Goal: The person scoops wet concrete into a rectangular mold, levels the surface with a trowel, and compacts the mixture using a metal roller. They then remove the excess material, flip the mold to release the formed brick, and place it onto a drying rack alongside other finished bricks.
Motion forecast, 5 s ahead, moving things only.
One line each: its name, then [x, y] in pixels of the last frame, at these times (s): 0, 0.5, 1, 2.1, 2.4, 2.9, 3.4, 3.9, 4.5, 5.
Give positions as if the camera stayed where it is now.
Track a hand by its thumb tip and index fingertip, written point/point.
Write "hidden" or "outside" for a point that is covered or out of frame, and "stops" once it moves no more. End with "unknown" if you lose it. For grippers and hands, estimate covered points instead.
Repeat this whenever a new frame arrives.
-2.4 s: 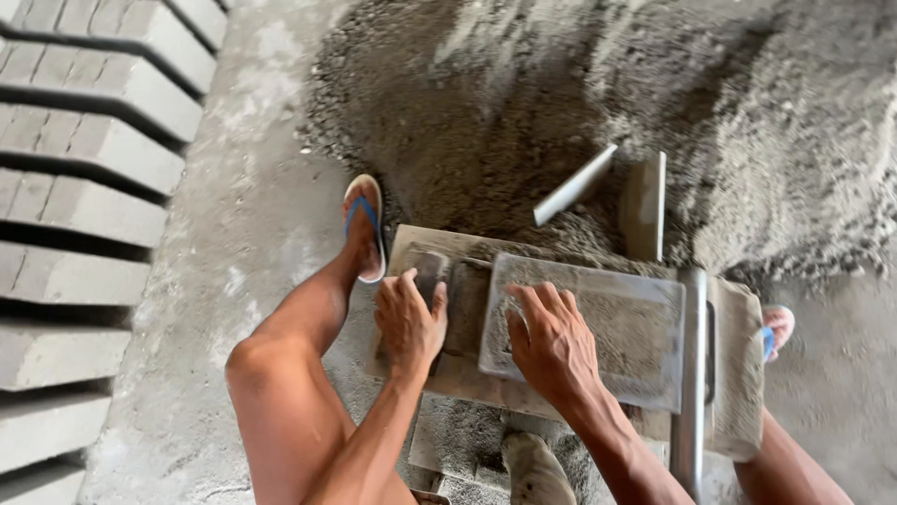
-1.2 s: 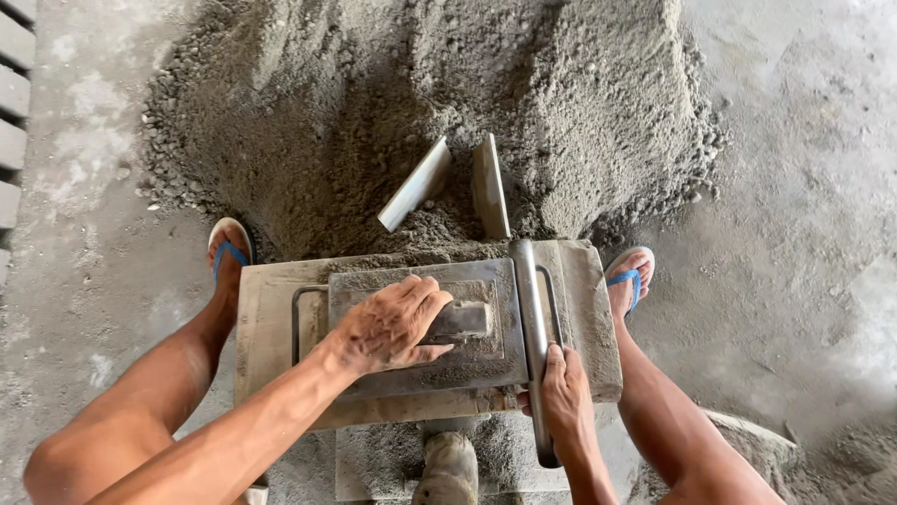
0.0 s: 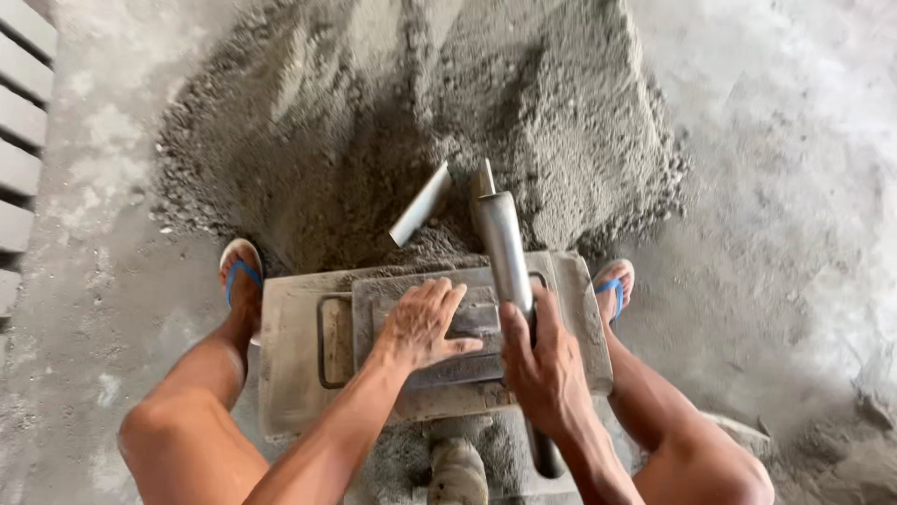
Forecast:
metal press plate with block handle: [455, 323] [431, 329] [430, 331] [447, 322] [449, 320] [439, 323] stops
metal roller pipe: [519, 323] [467, 356] [468, 384] [461, 355] [458, 340] [551, 328] [578, 313] [583, 313] [586, 340] [586, 340]
left hand: [480, 356]/[454, 294] [423, 377]/[400, 300] [425, 383]/[402, 299] [427, 380]/[402, 299] [433, 383]/[404, 303] [348, 317]/[335, 301] [316, 238]/[361, 267] [325, 259]/[337, 274] [509, 361]/[509, 308] [365, 293]/[371, 268]
right hand: [514, 319]/[515, 306] [460, 356]/[450, 356] [443, 344]/[444, 371] [457, 364]/[453, 358] [460, 370]/[456, 356] [545, 337]/[528, 363] [573, 333]/[592, 342] [587, 322]/[591, 322] [523, 296]/[478, 285] [519, 308]/[539, 268]

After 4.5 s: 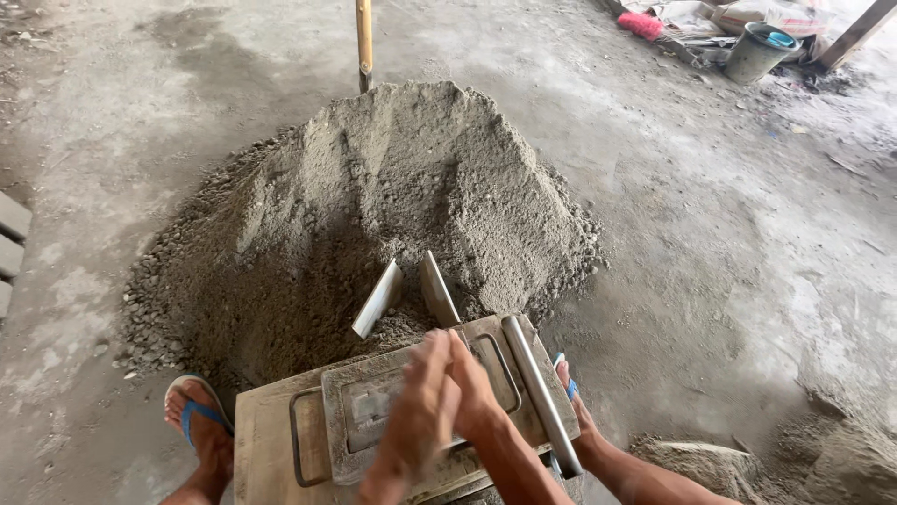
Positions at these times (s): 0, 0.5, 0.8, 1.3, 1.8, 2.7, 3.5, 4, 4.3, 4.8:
rectangular metal brick mold with handles: [399, 407] [399, 407] [410, 407] [438, 468] outside outside outside stops
metal press plate with block handle: [381, 407] [381, 407] [405, 394] [430, 465] outside outside outside [344, 460] [274, 434] [283, 455]
metal roller pipe: [541, 396] [541, 396] [541, 396] [541, 396] [541, 396] [541, 396] [541, 396] [541, 396] [541, 396] [532, 375]
left hand: [449, 391]/[441, 348] [323, 363]/[328, 347] [295, 391]/[312, 423] [366, 371]/[356, 395] outside outside outside [366, 487]/[329, 469] [301, 448]/[261, 449] [520, 363]/[499, 353]
right hand: [454, 339]/[420, 342] [462, 358]/[471, 322] [490, 348]/[492, 336] [536, 488]/[497, 487] outside outside outside [378, 458]/[361, 429] [301, 423]/[281, 404] [561, 417]/[575, 407]

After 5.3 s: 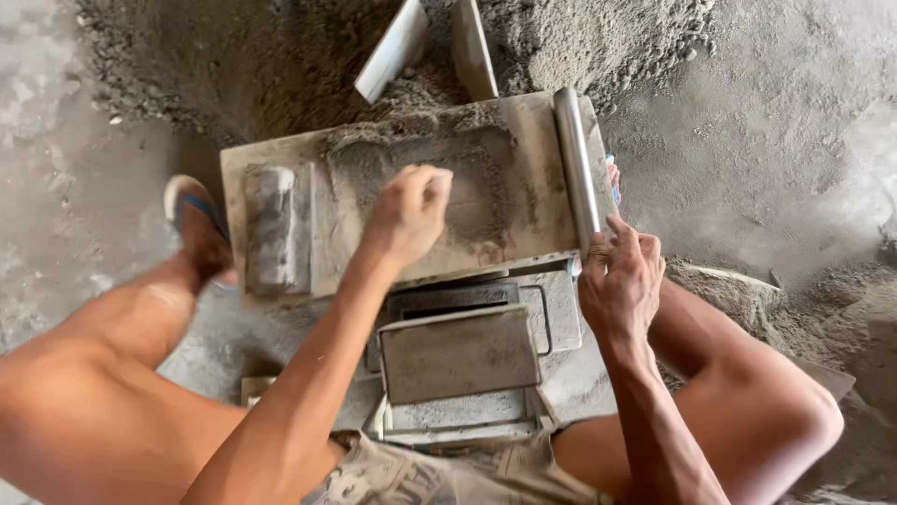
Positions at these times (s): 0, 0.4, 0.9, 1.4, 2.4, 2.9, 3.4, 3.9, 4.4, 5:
black rectangular base plate: [458, 355] [458, 355] [443, 269] hidden hidden hidden outside outside outside outside
fresh concrete brick: [458, 355] [458, 355] [436, 258] hidden hidden hidden outside outside outside outside
left hand: [447, 187]/[452, 192] [354, 316]/[387, 328] [294, 229]/[356, 240] unknown
right hand: [607, 244]/[611, 229] [573, 313]/[536, 311] [524, 215]/[485, 215] unknown

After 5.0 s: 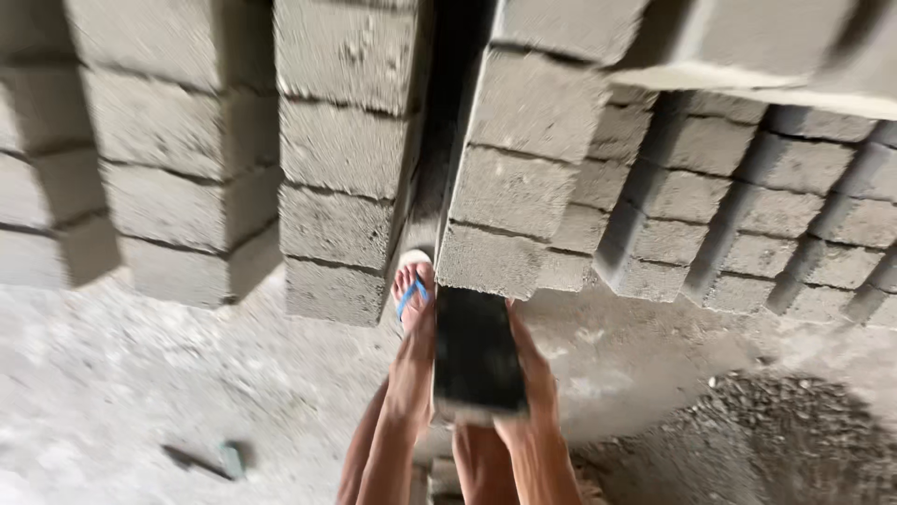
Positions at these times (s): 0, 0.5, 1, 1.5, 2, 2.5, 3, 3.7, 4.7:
black rectangular base plate: [478, 351] outside outside outside outside outside outside outside outside
left hand: [432, 331]/[433, 292] outside outside outside outside outside outside outside outside
right hand: [507, 368]/[504, 350] outside outside outside outside outside outside outside outside

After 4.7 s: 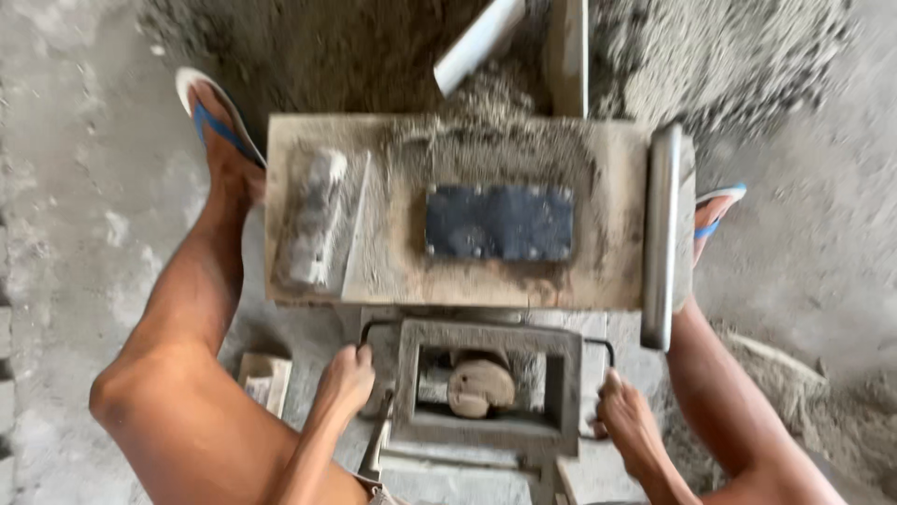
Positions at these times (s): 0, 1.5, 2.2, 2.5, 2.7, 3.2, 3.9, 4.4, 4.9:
rectangular metal brick mold with handles: [486, 387] [507, 212] stops
pale metal scraper plate: [476, 45] [476, 45] [476, 45] [476, 45] [501, 4] outside outside [436, 25] outside
dusty metal scraper plate: [570, 59] [570, 59] [570, 59] [570, 59] [575, 48] outside outside [566, 39] outside
small wooden hand float: [262, 383] [162, 441] [79, 432] hidden hidden hidden hidden hidden hidden
left hand: [369, 346]/[369, 376] [167, 411]/[166, 393] [304, 77]/[286, 40] outside [514, 1]/outside outside outside [441, 15]/[442, 35] outside
right hand: [614, 376]/[599, 406] [129, 384]/[131, 374] [372, 1]/[331, 12] outside [582, 34]/[618, 4] outside outside [576, 46]/[568, 65] outside

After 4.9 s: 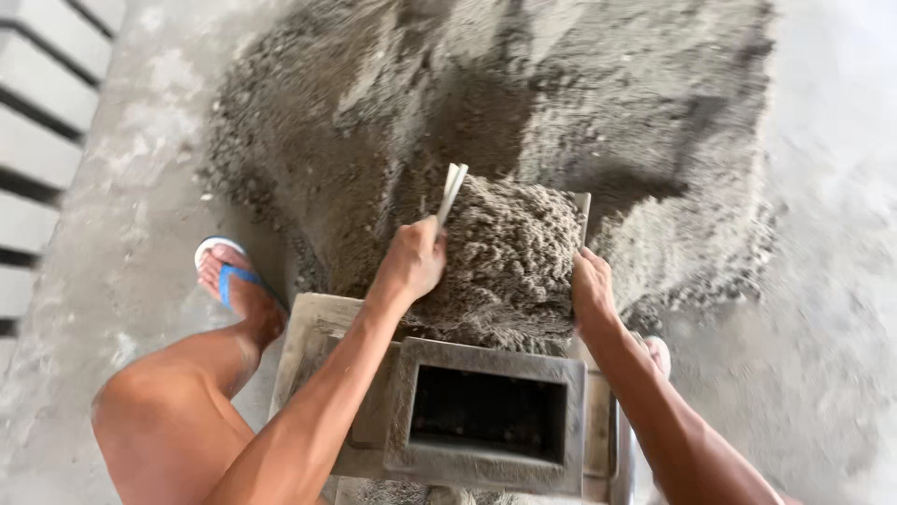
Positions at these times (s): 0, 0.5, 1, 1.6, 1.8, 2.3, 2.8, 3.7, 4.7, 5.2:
pale metal scraper plate: [447, 203] [453, 262] [494, 310] [443, 281] [408, 311] [437, 312] [456, 367] [439, 255] [468, 365] [519, 389]
dusty metal scraper plate: [580, 231] [611, 296] [535, 359] [553, 336] [475, 302] [469, 369] [530, 394] [553, 308] [525, 384] [491, 445]
left hand: [439, 241]/[440, 243] [444, 323]/[439, 305] [465, 348]/[459, 343] [430, 352]/[430, 324] [415, 380]/[396, 357] [422, 401]/[416, 371] [448, 460]/[443, 428] [431, 281]/[430, 255] [453, 448]/[448, 416] [478, 395]/[523, 391]
right hand: [572, 259]/[563, 254] [608, 360]/[589, 361] [588, 430]/[574, 403] [592, 365]/[590, 370] [497, 326]/[500, 316] [525, 397]/[487, 390] [571, 470]/[562, 419] [571, 313]/[570, 295] [572, 468]/[562, 428] [550, 468]/[547, 478]

